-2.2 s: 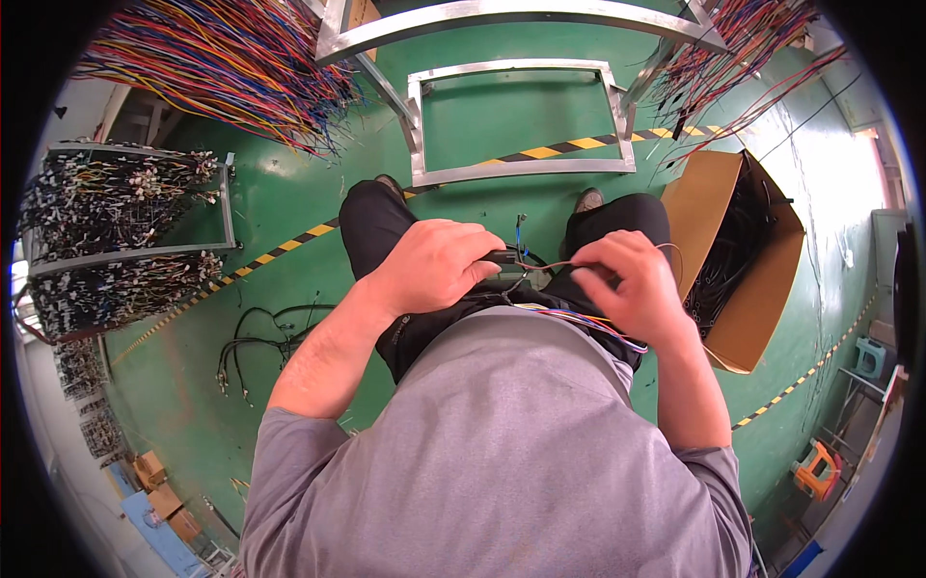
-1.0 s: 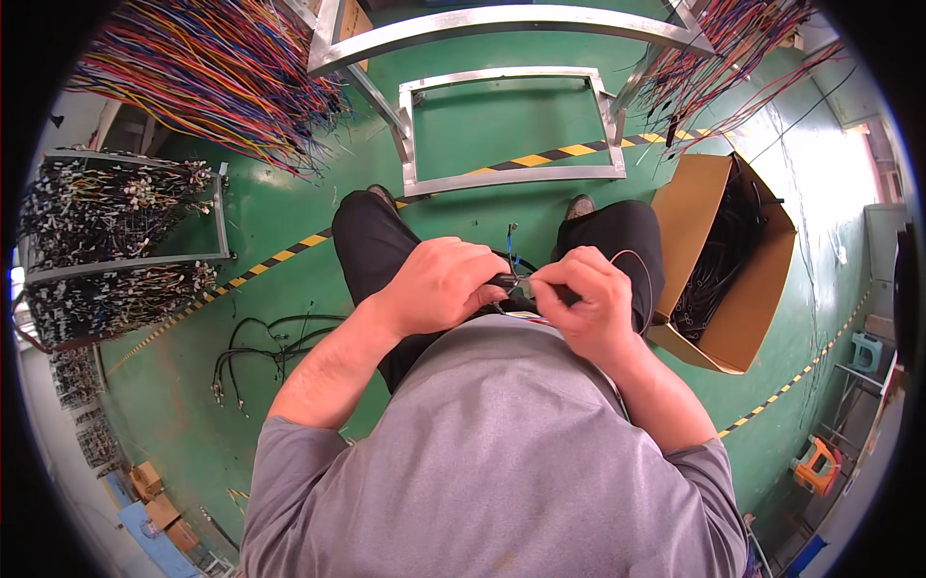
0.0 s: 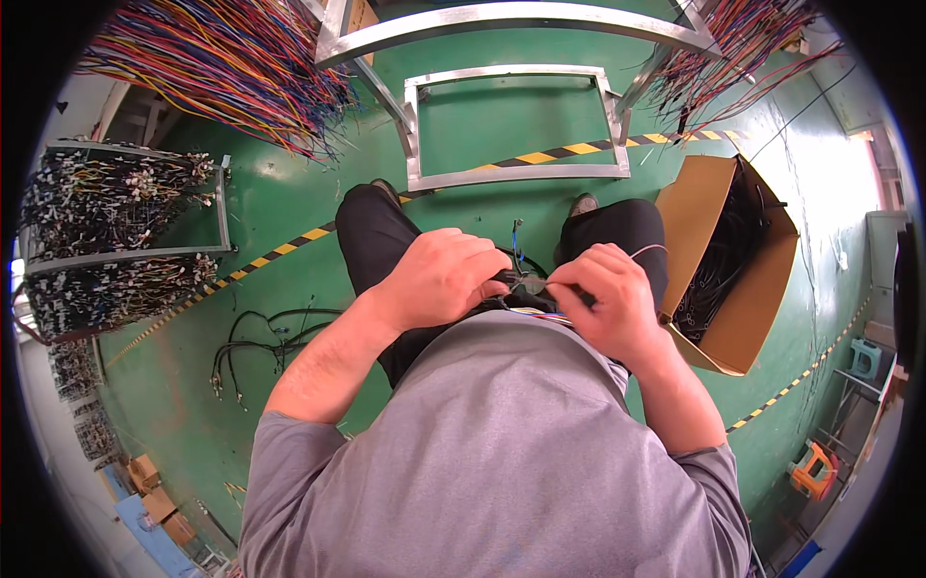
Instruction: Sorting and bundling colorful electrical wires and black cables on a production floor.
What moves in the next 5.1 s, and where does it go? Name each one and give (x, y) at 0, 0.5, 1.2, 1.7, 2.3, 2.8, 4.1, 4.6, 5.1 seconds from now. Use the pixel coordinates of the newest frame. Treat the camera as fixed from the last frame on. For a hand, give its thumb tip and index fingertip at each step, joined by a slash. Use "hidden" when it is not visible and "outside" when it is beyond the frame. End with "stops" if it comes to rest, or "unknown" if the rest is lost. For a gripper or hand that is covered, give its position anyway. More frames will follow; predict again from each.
black cable sleeve: (505, 276) (513, 271) (500, 218) (514, 223) (521, 226) (511, 222) (522, 238) stops
thin brown wire: (648, 247) (645, 243) (559, 225) (539, 225) (540, 227) (548, 225) (536, 243) stops
left hand: (503, 293)/(499, 273) (503, 286)/(501, 263) (496, 233)/(483, 215) (504, 237)/(497, 217) (508, 241)/(507, 216) (502, 237)/(501, 212) (516, 254)/(517, 225) stops
right hand: (554, 288)/(558, 282) (552, 277)/(553, 269) (576, 237)/(571, 224) (558, 228)/(559, 217) (562, 242)/(559, 225) (571, 233)/(573, 229) (546, 249)/(548, 246) (543, 246)/(546, 246) (547, 242)/(548, 238)

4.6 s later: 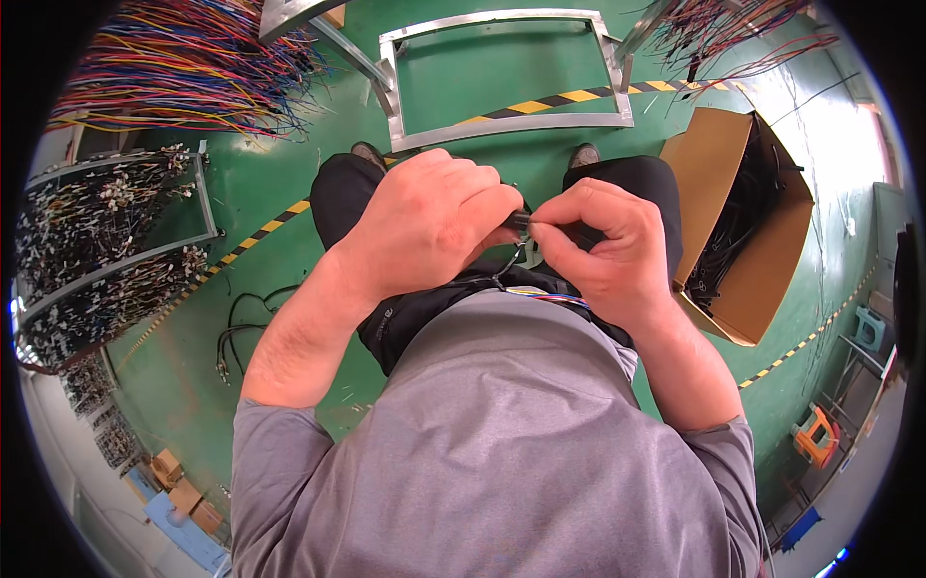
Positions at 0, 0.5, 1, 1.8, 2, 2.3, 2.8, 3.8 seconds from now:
black cable sleeve: (517, 220) (516, 219) (529, 205) (391, 142) (400, 175) (452, 218) (505, 243) (447, 152)
thin brown wire: (531, 221) (530, 221) (542, 207) (540, 435) (534, 324) (537, 321) (547, 324) hidden
left hand: (508, 235)/(502, 209) (508, 236)/(509, 210) (510, 224)/(516, 193) (459, 367)/(478, 373) (476, 488)/(460, 487) (528, 479)/(488, 494) (568, 503)/(495, 502) (519, 367)/(529, 336)
right hand: (541, 231)/(545, 231) (545, 227)/(547, 223) (555, 218)/(555, 208) (545, 412)/(546, 388) (540, 510)/(521, 491) (542, 544)/(525, 515) (565, 536)/(561, 511) (573, 377)/(578, 368)

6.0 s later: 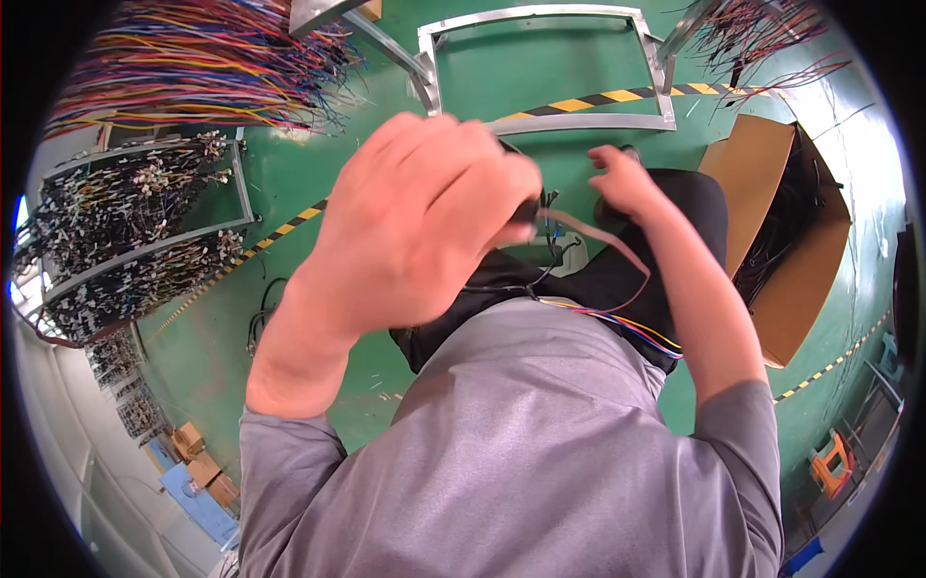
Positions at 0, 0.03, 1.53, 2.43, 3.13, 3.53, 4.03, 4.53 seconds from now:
black cable sleeve: (521, 156) (492, 135) (655, 181) (653, 187) (638, 177) (625, 170) (600, 151) (448, 92)
thin brown wire: (622, 249) (610, 259) (490, 305) (726, 237) (721, 232) (739, 244) (712, 217) (767, 143)
left hand: (504, 212)/(513, 186) (493, 229)/(503, 204) (630, 180)/(642, 168) (624, 188)/(636, 174) (609, 173)/(621, 162) (598, 167)/(609, 156) (570, 152)/(578, 133) (446, 112)/(459, 88)
right hand: (587, 178)/(587, 149) (574, 183)/(578, 150) (726, 248)/(729, 219) (734, 242)/(739, 237) (730, 249)/(736, 231) (800, 265)/(802, 251) (728, 233)/(723, 229) (811, 178)/(807, 176)

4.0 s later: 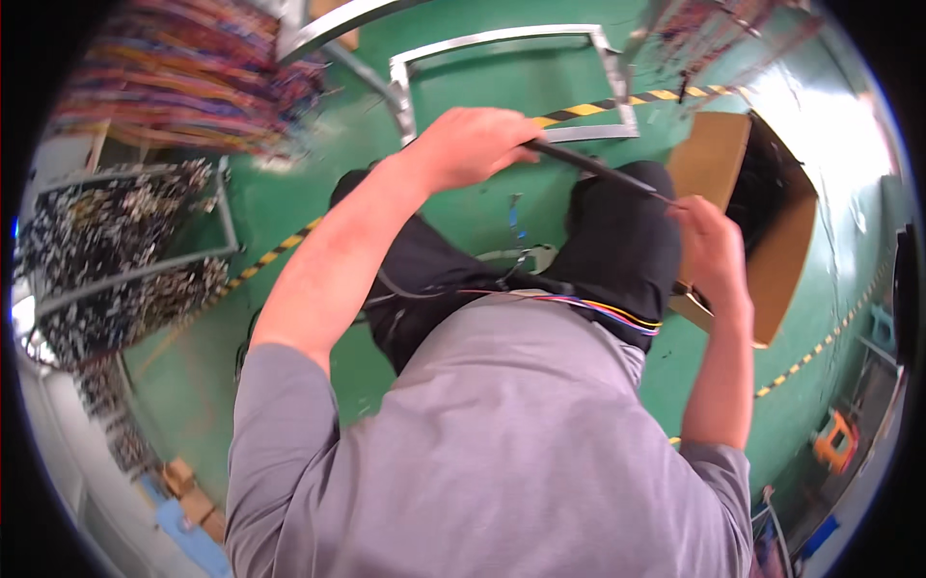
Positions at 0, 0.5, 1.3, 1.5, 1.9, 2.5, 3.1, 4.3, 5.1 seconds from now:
black cable sleeve: (550, 150) (409, 113) (401, 225) (424, 236) (511, 302) (536, 299) (530, 294) (503, 258) (503, 258)
thin brown wire: (666, 199) (713, 126) hidden hidden hidden hidden hidden hidden hidden
bundle of multicolored wires: (608, 309) (608, 309) (608, 309) (608, 309) (608, 309) (605, 322) (672, 348) (535, 236) (574, 233)
left hand: (524, 155)/(531, 137) (413, 129)/(424, 108) (346, 180)/(357, 152) (387, 214)/(391, 189) (478, 309)/(498, 294) (516, 308)/(510, 299) (522, 296)/(523, 287) (512, 243)/(527, 225) (493, 223)/(509, 251)
right hand: (682, 212)/(677, 209) (759, 148)/(756, 149) (514, 268)/(504, 276) (518, 253)/(506, 275) (684, 288)/(676, 305) (655, 339)/(657, 340) (834, 417)/(833, 413) (551, 264)/(560, 272) (581, 248)/(575, 267)

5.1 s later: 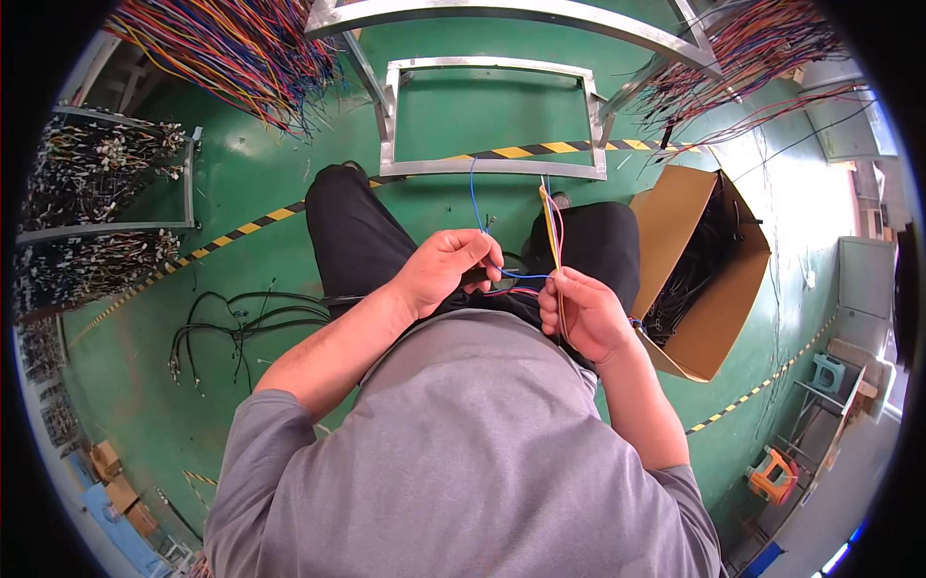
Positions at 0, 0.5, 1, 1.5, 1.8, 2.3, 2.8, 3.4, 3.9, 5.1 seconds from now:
bundle of multicolored wires: (556, 257) (586, 226) (520, 239) (509, 258) (516, 274) (526, 309) (529, 315) (531, 322) stops
left hand: (485, 235)/(494, 264) (509, 275)/(516, 287) (523, 274)/(519, 292) (510, 245)/(520, 253) (514, 258)/(525, 275) (529, 282)/(521, 309) (535, 284)/(523, 314) (538, 278)/(521, 312) (538, 285)/(521, 316) (538, 291)/(524, 316)
right hand: (559, 272)/(553, 288) (586, 242)/(572, 245) (517, 256)/(513, 260) (527, 276)/(535, 278) (530, 295)/(535, 294) (516, 226)/(507, 226) (508, 232)/(502, 228) (498, 248)/(501, 241) (505, 234)/(503, 228) (507, 253)/(495, 246)

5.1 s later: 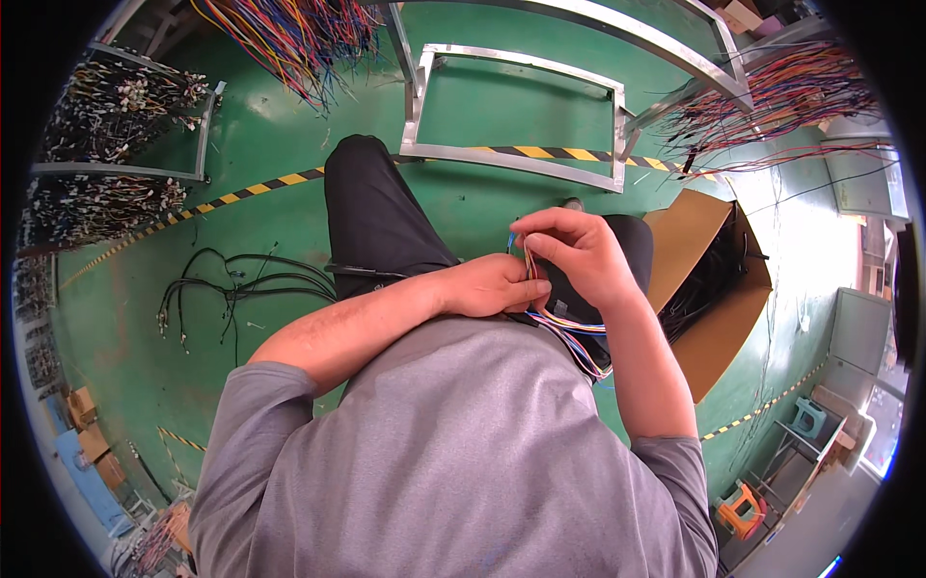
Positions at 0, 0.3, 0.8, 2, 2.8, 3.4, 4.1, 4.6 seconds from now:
black cable sleeve: hidden hidden hidden (529, 300) (481, 254) (480, 255) (478, 262) (479, 268)
bundle of multicolored wires: (547, 318) (548, 317) (551, 319) (541, 276) (535, 281) (533, 284) (525, 289) (525, 296)
left hand: (552, 287)/(533, 310) (552, 280)/(533, 307) (552, 286)/(534, 307) (532, 281)/(547, 273) (480, 267)/(493, 248) (487, 268)/(492, 248) (483, 276)/(494, 257) (483, 283)/(496, 269)
right hand: (528, 245)/(518, 235) (536, 252)/(526, 236) (542, 265)/(543, 260) (553, 288)/(553, 289) (549, 297)/(546, 297) (540, 302)/(547, 297) (539, 304)/(536, 298) (543, 312)/(543, 305)

